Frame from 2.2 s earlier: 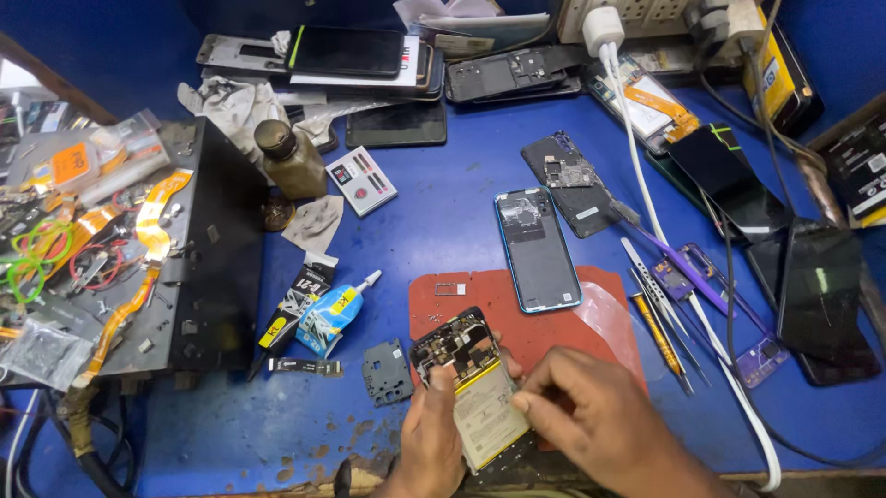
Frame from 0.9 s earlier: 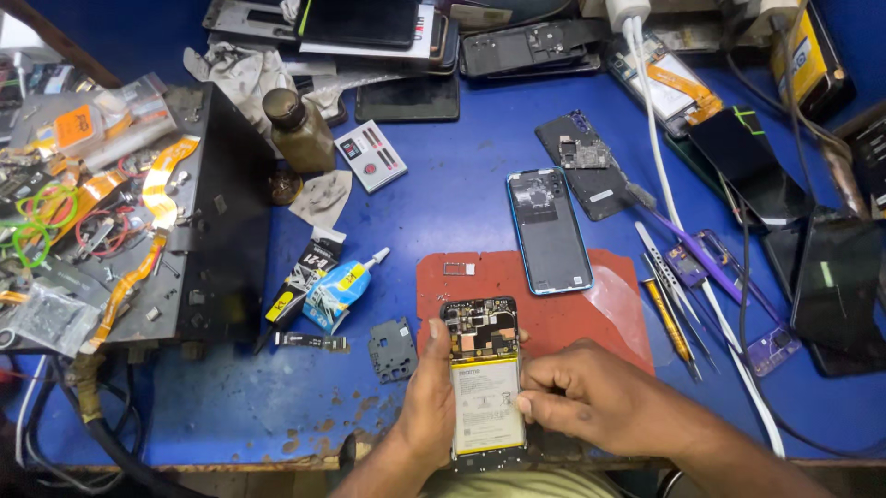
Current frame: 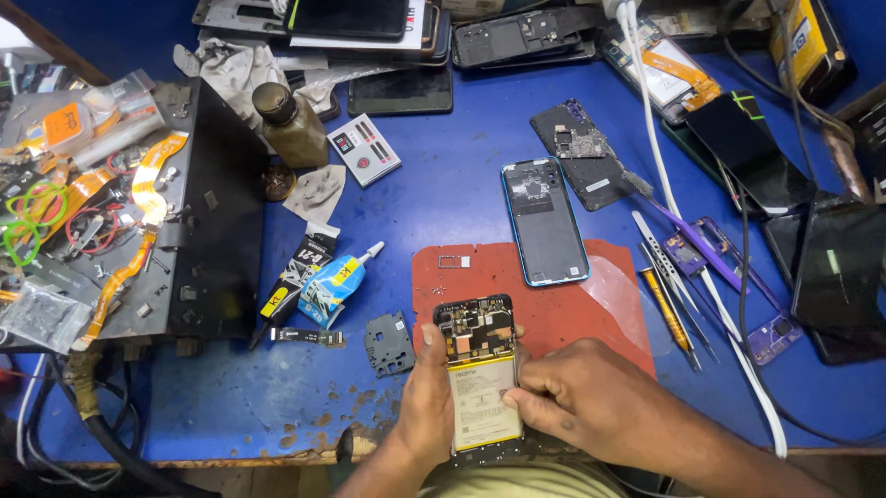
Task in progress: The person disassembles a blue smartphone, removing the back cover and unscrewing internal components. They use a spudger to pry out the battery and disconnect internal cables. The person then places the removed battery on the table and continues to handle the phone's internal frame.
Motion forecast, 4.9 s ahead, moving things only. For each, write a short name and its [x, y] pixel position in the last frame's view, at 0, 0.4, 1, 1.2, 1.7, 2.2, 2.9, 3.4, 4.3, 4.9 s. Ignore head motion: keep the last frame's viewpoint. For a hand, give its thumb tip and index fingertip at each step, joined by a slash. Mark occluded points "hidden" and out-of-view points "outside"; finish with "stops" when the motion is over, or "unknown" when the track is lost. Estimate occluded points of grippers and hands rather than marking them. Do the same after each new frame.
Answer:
opened smartphone frame with circuit board: [480, 379] [478, 378] [482, 386] [483, 388] [483, 393] [484, 387] [479, 453] [405, 452] [442, 372] [455, 349]
white phone battery with yellow edges: [485, 403] [481, 403] [483, 410] [482, 414] [481, 419] [483, 411] [502, 474] [424, 473] [463, 396] [475, 371]
left hand: [421, 327]/[511, 333] [419, 322]/[510, 335] [426, 325]/[513, 340] [430, 327]/[512, 342] [437, 329]/[517, 350] [429, 331]/[510, 344] [434, 435]/[514, 407] [430, 474]/[517, 427] [374, 381]/[471, 334] [394, 374]/[476, 312]
right hand: [511, 401]/[536, 405] [513, 406]/[534, 419] [521, 418]/[560, 434] [523, 422]/[556, 439] [521, 430]/[564, 445] [516, 421]/[550, 438] [538, 491]/[541, 484] outside [566, 360]/[558, 335] [519, 378]/[513, 332]

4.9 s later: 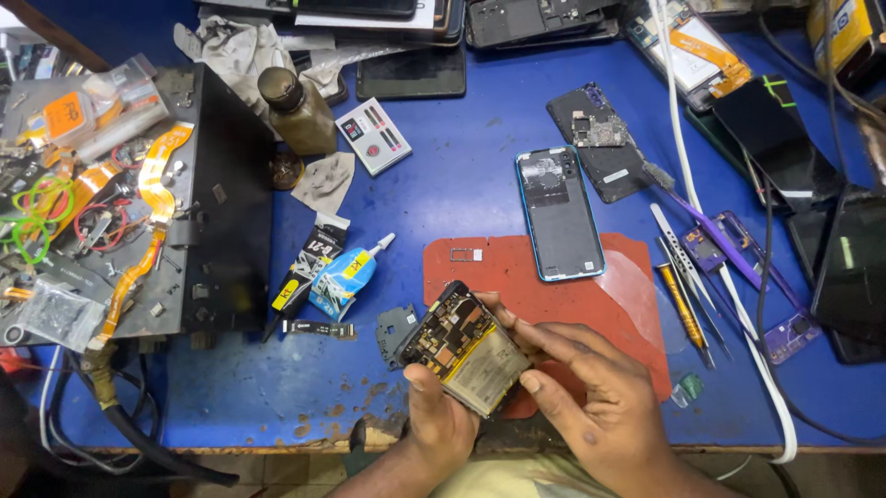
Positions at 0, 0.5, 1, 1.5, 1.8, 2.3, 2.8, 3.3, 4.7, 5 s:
silver metal tweezers: [688, 270] [688, 270] [686, 275] [714, 317] [736, 350] [688, 369] [673, 382] [712, 428] [561, 408] [581, 388]
left hand: [403, 376]/[486, 308] [381, 336]/[462, 281] [389, 328]/[472, 287] [386, 331]/[480, 293] [374, 331]/[473, 294] [372, 332]/[465, 292] [377, 336]/[466, 293] [382, 327]/[466, 285] [401, 356]/[466, 274] [400, 352]/[463, 278]
right hand: [530, 377]/[525, 329] [675, 289]/[675, 274] [689, 263]/[696, 260] [724, 253]/[741, 250] [758, 332]/[737, 303] [639, 389]/[617, 371] [586, 376]/[605, 362] [625, 374]/[612, 370] [543, 368]/[574, 358] [549, 357]/[575, 343]

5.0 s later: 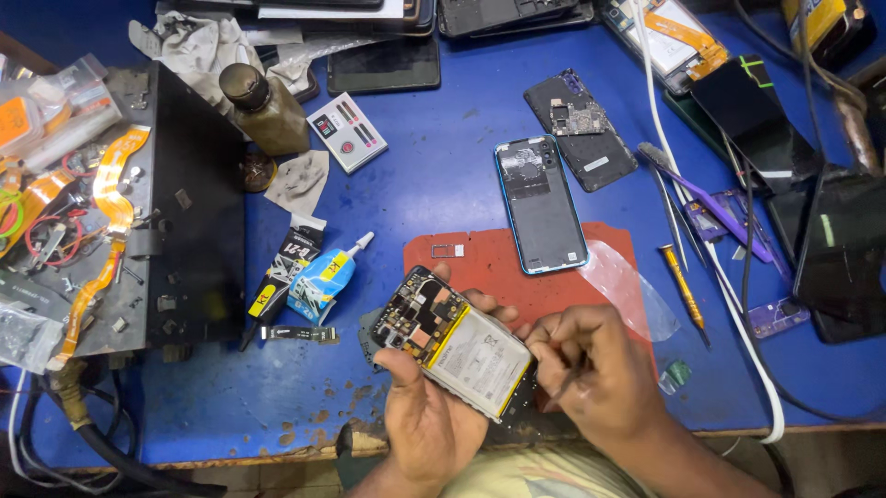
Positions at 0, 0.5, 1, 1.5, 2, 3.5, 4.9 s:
opened smartphone frame with circuit board: [455, 344] [460, 349] [457, 351] [458, 357] [455, 360] [441, 354] [446, 366]
white phone battery with yellow edges: [478, 361] [483, 365] [481, 368] [480, 379] [477, 383] [460, 377] [468, 388]
silver metal tweezers: [568, 380] [535, 411] [572, 341] [566, 322] [569, 364] [656, 320] [641, 428]
left hand: [376, 354]/[442, 273] [385, 364]/[449, 277] [375, 359]/[454, 283] [372, 359]/[465, 291] [381, 359]/[472, 294] [357, 362]/[452, 289] [377, 378]/[462, 306]
right hand: [537, 349]/[562, 334] [527, 367]/[551, 353] [539, 365]/[545, 338] [541, 364]/[540, 334] [534, 373]/[514, 351] [674, 306]/[623, 345] [553, 395]/[554, 385]

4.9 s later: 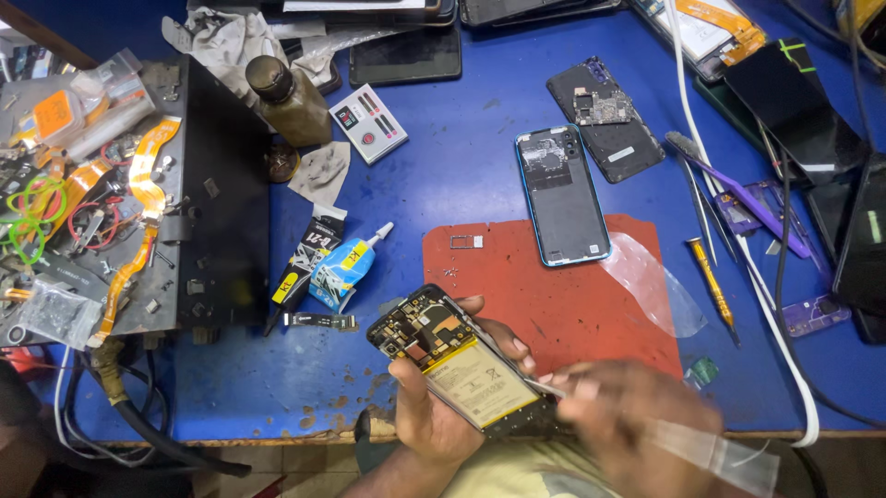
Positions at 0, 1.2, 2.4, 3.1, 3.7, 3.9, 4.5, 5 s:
opened smartphone frame with circuit board: [457, 360] [467, 334] [474, 322] stops
white phone battery with yellow edges: [478, 382] [486, 356] [491, 344] [484, 343] [484, 338] [486, 343] stops
silver metal tweezers: [658, 429] [623, 337] [627, 397] [635, 437] [607, 420] [614, 418] [617, 407] [613, 406]
left hand: [387, 369]/[475, 300] [423, 317]/[479, 295] [543, 372]/[429, 264] [535, 377]/[437, 264] [548, 370]/[440, 260] stops
right hand: [567, 392]/[568, 382] [572, 343]/[575, 336] [548, 382]/[558, 373] [552, 400]/[570, 379] [519, 381]/[541, 363] stops

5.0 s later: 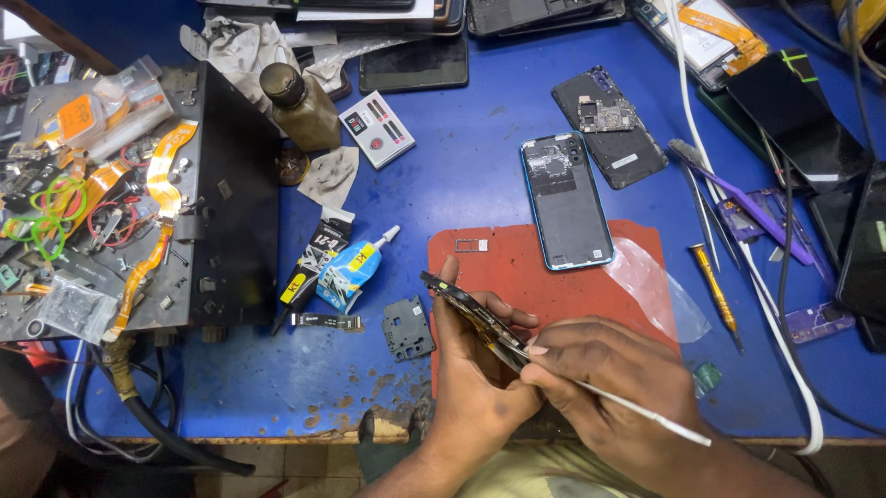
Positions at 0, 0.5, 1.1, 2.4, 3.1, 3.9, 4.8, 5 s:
opened smartphone frame with circuit board: [479, 320] [486, 321] [476, 321] [480, 315] [464, 329] [470, 353] [460, 357] [458, 351]
white phone battery with yellow edges: [496, 344] [500, 345] [495, 346] [493, 340] [486, 353] [496, 379] [496, 405] [495, 397]
silver metal tweezers: [620, 400] [616, 431] [612, 395] [582, 424] [679, 274] [589, 362] [587, 429] [575, 414]
left hand: [554, 373]/[454, 260] [558, 382]/[459, 263] [550, 369]/[457, 266] [546, 369]/[457, 262] [391, 324]/[478, 259] [427, 403]/[511, 304] [408, 406]/[492, 296] [400, 401]/[482, 288]
right hand: [532, 376]/[543, 358] [518, 382]/[568, 372] [527, 376]/[564, 368] [512, 382]/[540, 372] [657, 264]/[633, 253] [516, 380]/[519, 361] [521, 429]/[529, 410] [502, 418]/[523, 388]

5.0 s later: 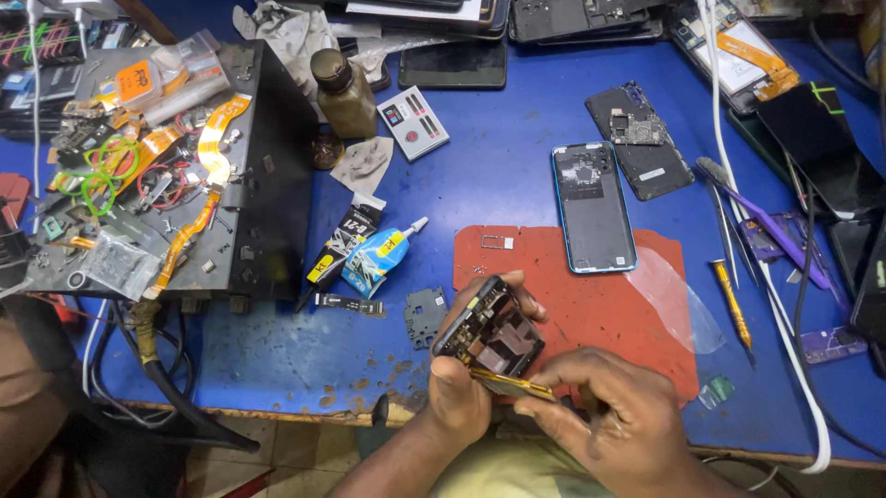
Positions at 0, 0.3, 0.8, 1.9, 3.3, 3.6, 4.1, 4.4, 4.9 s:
opened smartphone frame with circuit board: [491, 332] [485, 331] [480, 333] [504, 325] [494, 313] stops
white phone battery with yellow edges: [514, 386] [518, 389] [524, 394] [662, 320] [627, 361] [628, 344] [630, 341] [622, 339] [621, 334]
silver metal tweezers: [592, 407] [573, 411] [578, 402] [769, 340] [698, 372] [696, 366] [694, 355] [675, 343] [677, 333]
left hand: [436, 372]/[512, 277] [429, 361]/[507, 280] [428, 351]/[498, 294] [515, 327]/[511, 261] [612, 360]/[600, 307] [614, 329]/[601, 315] [595, 331]/[598, 320] [594, 332]/[603, 319] [606, 318]/[593, 312]
right hand: [520, 406]/[542, 379] [515, 395]/[541, 393] [533, 398]/[534, 394] [678, 337]/[671, 315] [681, 374]/[665, 341] [680, 368]/[661, 340] [678, 351]/[666, 328] [679, 346]/[653, 316] [677, 330]/[664, 303]

